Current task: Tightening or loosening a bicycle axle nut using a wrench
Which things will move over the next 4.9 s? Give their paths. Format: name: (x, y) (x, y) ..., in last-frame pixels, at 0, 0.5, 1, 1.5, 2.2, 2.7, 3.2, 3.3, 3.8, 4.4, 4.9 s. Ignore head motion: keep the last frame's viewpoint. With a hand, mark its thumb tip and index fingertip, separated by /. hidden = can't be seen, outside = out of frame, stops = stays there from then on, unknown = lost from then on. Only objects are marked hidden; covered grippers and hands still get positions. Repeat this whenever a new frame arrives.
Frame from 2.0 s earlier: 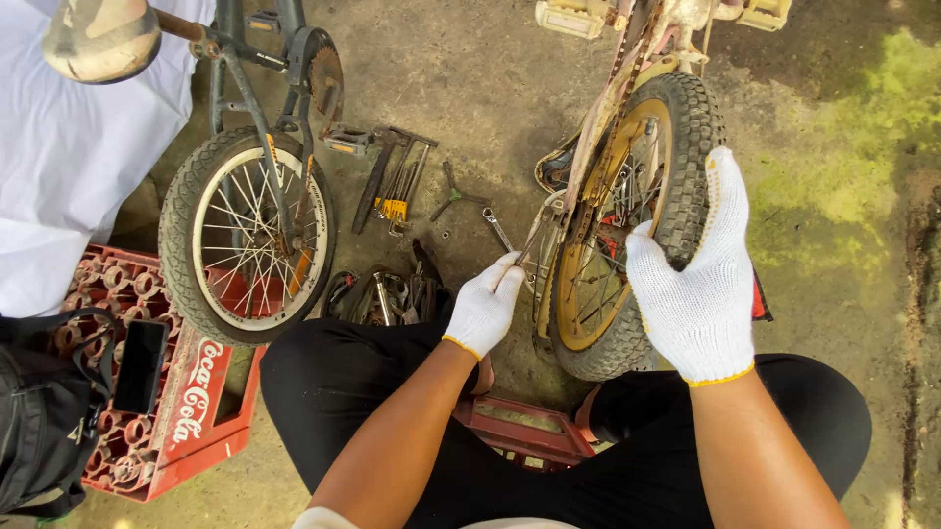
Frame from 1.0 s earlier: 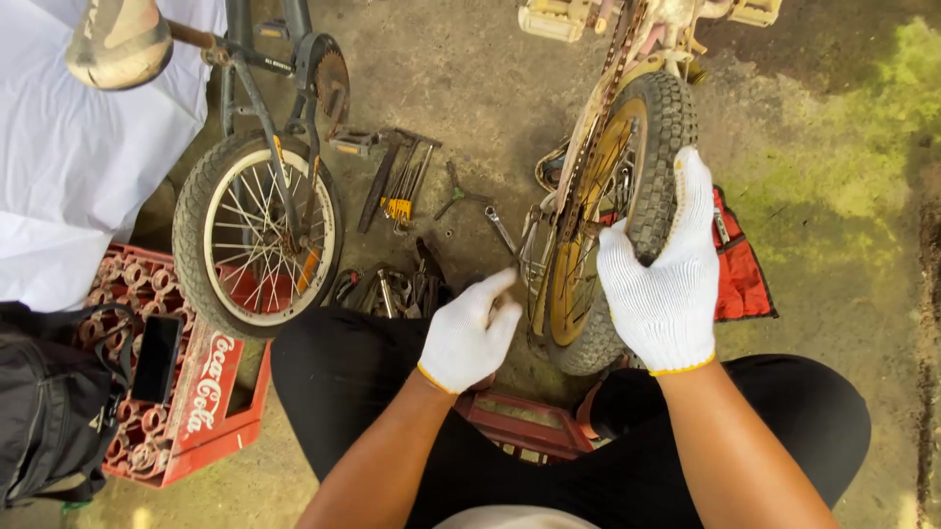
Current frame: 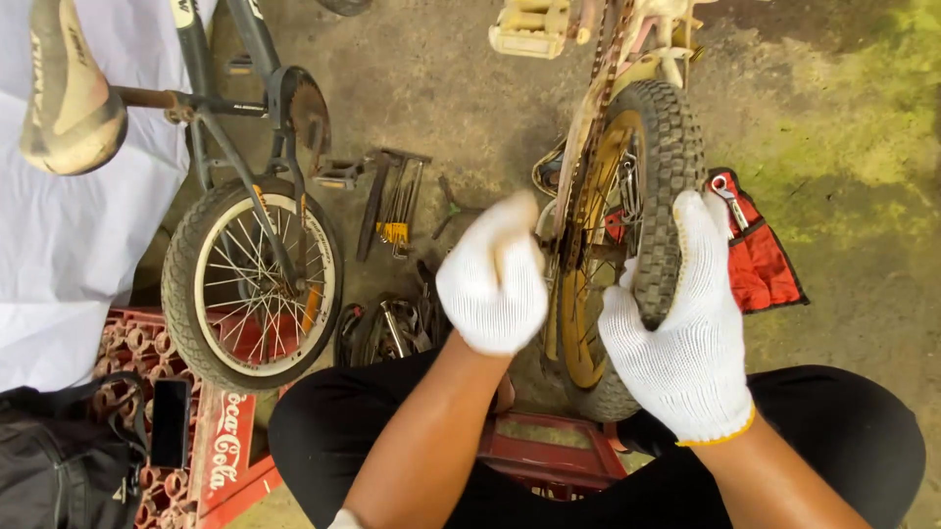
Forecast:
rusty metal wrench: (538, 244) hidden hidden hidden hidden (535, 228) (522, 216) (516, 208) (441, 237) (461, 280) (514, 279)
small pink bicycle with yellow rim: (620, 165) (629, 161) (641, 150) (619, 147) (627, 158) (647, 156) (631, 151) (630, 153) (626, 184) (616, 256) (611, 212)
left hand: (529, 221)/(540, 199) (535, 36)/(538, 35) (526, 89)/(527, 118) (514, 190)/(513, 189) (545, 168)/(535, 177) (548, 168)/(543, 182) (512, 162)/(521, 169) (501, 148)/(520, 154) (426, 224)/(441, 240) (464, 308)/(467, 279) (498, 312)/(513, 303)
right hand: (624, 288)/(698, 203) (618, 290)/(698, 200) (615, 293)/(692, 204) (599, 318)/(672, 234) (621, 301)/(702, 204) (624, 300)/(708, 208) (623, 300)/(706, 203) (622, 299)/(701, 203) (616, 281)/(697, 188) (622, 289)/(678, 207) (630, 278)/(704, 191)

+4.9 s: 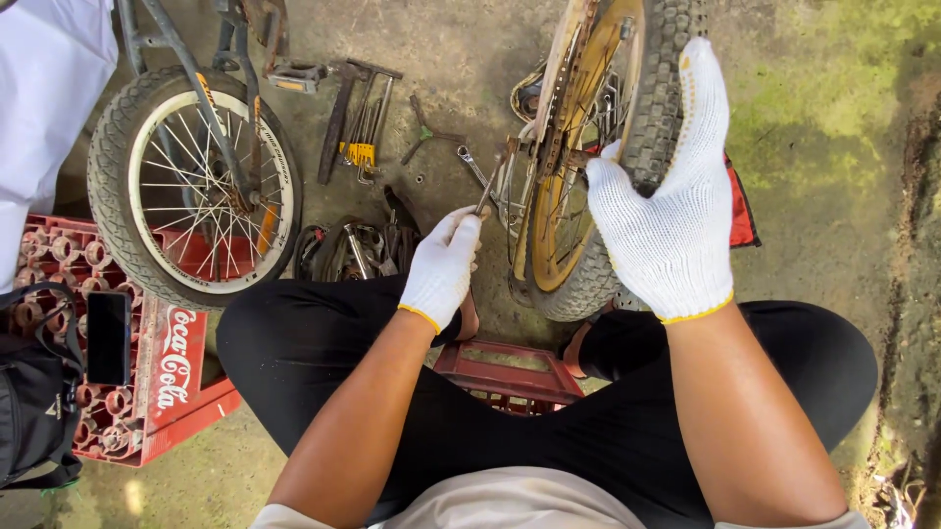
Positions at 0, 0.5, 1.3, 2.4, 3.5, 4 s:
small pink bicycle with yellow rim: (603, 81) (608, 83) (602, 73) (605, 72) (628, 80) (633, 59)
left hand: (472, 218)/(487, 213) (474, 223)/(484, 218) (488, 209)/(497, 228) (486, 193)/(493, 216) (490, 207)/(496, 247) (489, 195)/(494, 243)
right hand: (614, 159)/(702, 52) (617, 159)/(703, 51) (607, 164)/(696, 59) (609, 169)/(700, 67) (615, 177)/(696, 85) (620, 171)/(704, 74)

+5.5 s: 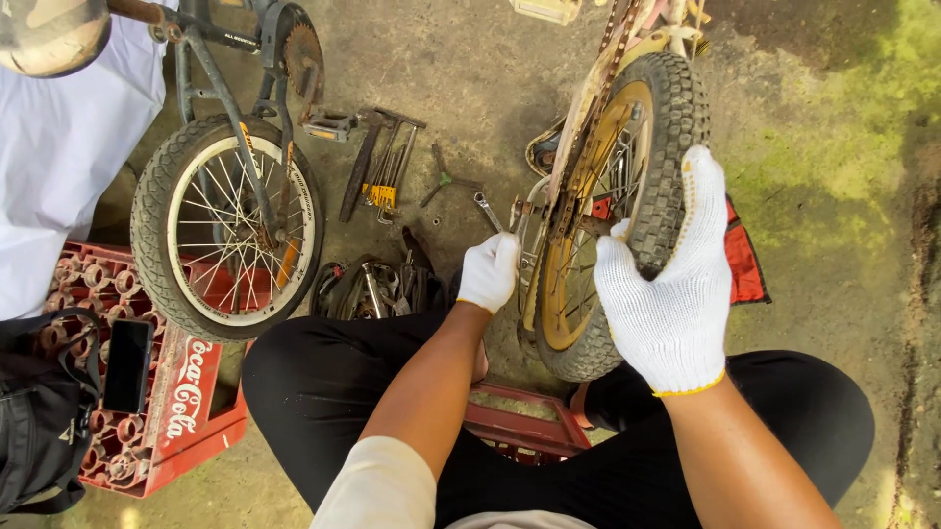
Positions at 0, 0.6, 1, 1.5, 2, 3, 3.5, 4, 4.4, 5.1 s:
rusty metal wrench: (513, 228) (510, 226) (515, 226) (515, 225) (513, 241) (506, 225) (501, 228) (500, 233) (504, 250) (502, 255)
small pink bicycle with yellow rim: (629, 144) (626, 129) (627, 137) (639, 155) (640, 160) (620, 127) (607, 134) (608, 136) (613, 142) (603, 139)
left hand: (512, 242)/(504, 267) (506, 235)/(502, 252) (509, 236)/(504, 260) (512, 230)/(514, 265) (499, 253)/(504, 304) (491, 242)/(497, 284) (486, 239)/(491, 289) (486, 245)/(491, 285) (506, 275)/(508, 300) (508, 260)/(505, 293)
right hand: (618, 242)/(697, 155) (615, 236)/(697, 155) (615, 234)/(691, 154) (628, 237)/(701, 161) (611, 237)/(687, 158) (597, 227)/(676, 149) (610, 222)/(681, 142) (607, 225)/(681, 151) (615, 230)/(687, 153) (614, 226)/(688, 158)

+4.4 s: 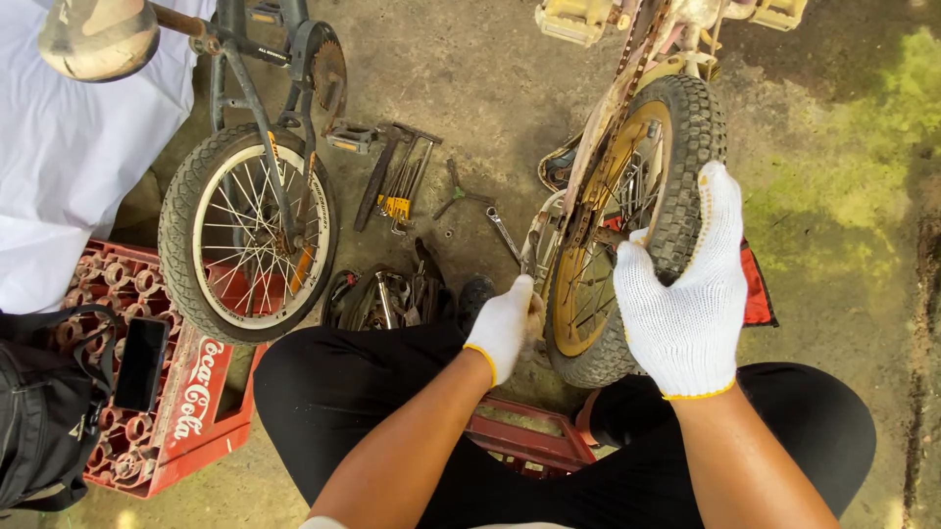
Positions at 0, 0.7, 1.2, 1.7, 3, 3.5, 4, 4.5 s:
rusty metal wrench: (526, 262) (522, 268) (528, 246) (531, 244) (527, 245) (530, 241) (535, 236) (538, 236)
small pink bicycle with yellow rim: (644, 159) (634, 156) (623, 154) (627, 147) (632, 148) (639, 144) (651, 149) (663, 162)
left hand: (527, 286)/(529, 311) (528, 272)/(524, 305) (524, 253)/(512, 285) (528, 249)/(513, 279) (525, 251)/(509, 281) (527, 246)/(520, 279) (528, 242)/(514, 259) (533, 238)/(518, 271)
right hand: (644, 242)/(716, 170) (642, 238)/(716, 175) (638, 245)/(717, 174) (640, 255)/(719, 179) (637, 260)/(722, 184) (640, 255)/(725, 184) (643, 256)/(730, 179) (658, 245)/(733, 184)

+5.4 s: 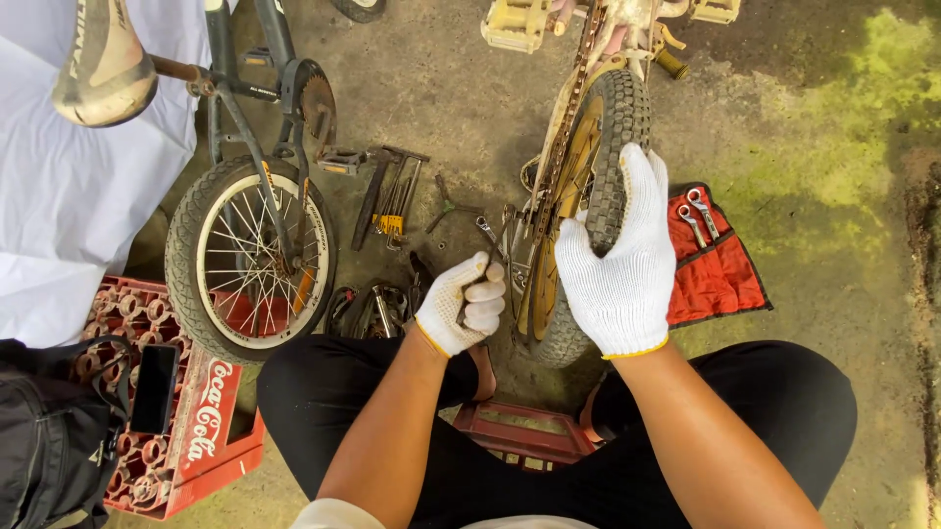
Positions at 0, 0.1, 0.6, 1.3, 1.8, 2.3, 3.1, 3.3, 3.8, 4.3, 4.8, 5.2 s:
rusty metal wrench: (497, 247) (497, 245) (485, 252) (494, 200) hidden hidden hidden hidden hidden (529, 243) (543, 236) (545, 224)
small pink bicycle with yellow rim: (595, 144) (596, 140) (588, 127) (594, 110) (600, 84) (612, 84) (650, 117) (636, 121) (656, 131) (640, 150) (639, 138) (663, 119)
left hand: (482, 258)/(490, 276) (484, 261)/(484, 280) (471, 242)/(486, 247) (458, 213)/(494, 249) outside/(543, 58) (507, 46)/(532, 93) (553, 88)/(560, 127) (557, 35)/(571, 99) (551, 69)/(557, 105) (536, 186)/(538, 193) (554, 206)/(540, 205) (544, 173)/(554, 192)
right hand: (583, 226)/(636, 153) (584, 226)/(638, 155) (568, 221)/(623, 152) (572, 217)/(633, 143) (573, 203)/(623, 132) (567, 189)/(607, 156) (618, 238)/(664, 186) (591, 249)/(671, 201) (634, 267)/(672, 220) (617, 297)/(652, 264) (626, 270)/(674, 216) (666, 243)/(685, 210)

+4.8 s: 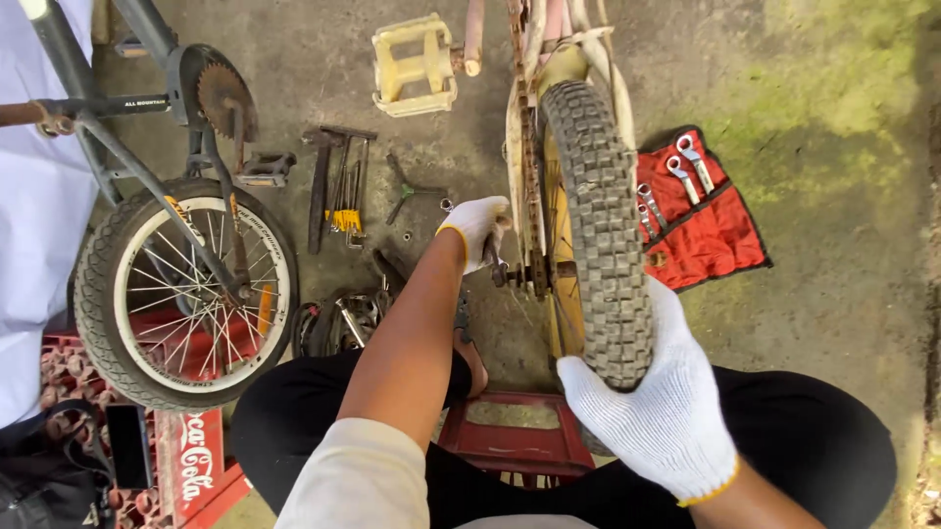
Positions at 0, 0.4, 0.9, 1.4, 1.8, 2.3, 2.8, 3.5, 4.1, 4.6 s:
rusty metal wrench: (494, 253) (496, 236) (482, 231) (483, 229) (487, 229) (491, 231) (487, 230) (437, 217) (335, 329) (451, 335)
small pink bicycle with yellow rim: (576, 176) (602, 163) (576, 160) (576, 160) (576, 157) (583, 150) (580, 150) (572, 159) (558, 204) (572, 204)
left hand: (503, 214)/(486, 217) (487, 175)/(501, 196) (473, 183)/(472, 205) (483, 196)/(474, 205) (490, 191)/(482, 201) (487, 186)/(484, 191) (476, 181)/(471, 193) (407, 153)/(420, 156) (321, 320)/(340, 306) (465, 380)/(476, 362)
right hand: (568, 362)/(627, 275) (612, 336)/(636, 286) (587, 335)/(614, 284) (582, 332)/(620, 271) (583, 332)/(621, 272) (590, 334)/(633, 258) (592, 333)/(624, 262) (588, 324)/(618, 266) (587, 336)/(612, 306) (578, 321)/(613, 270)

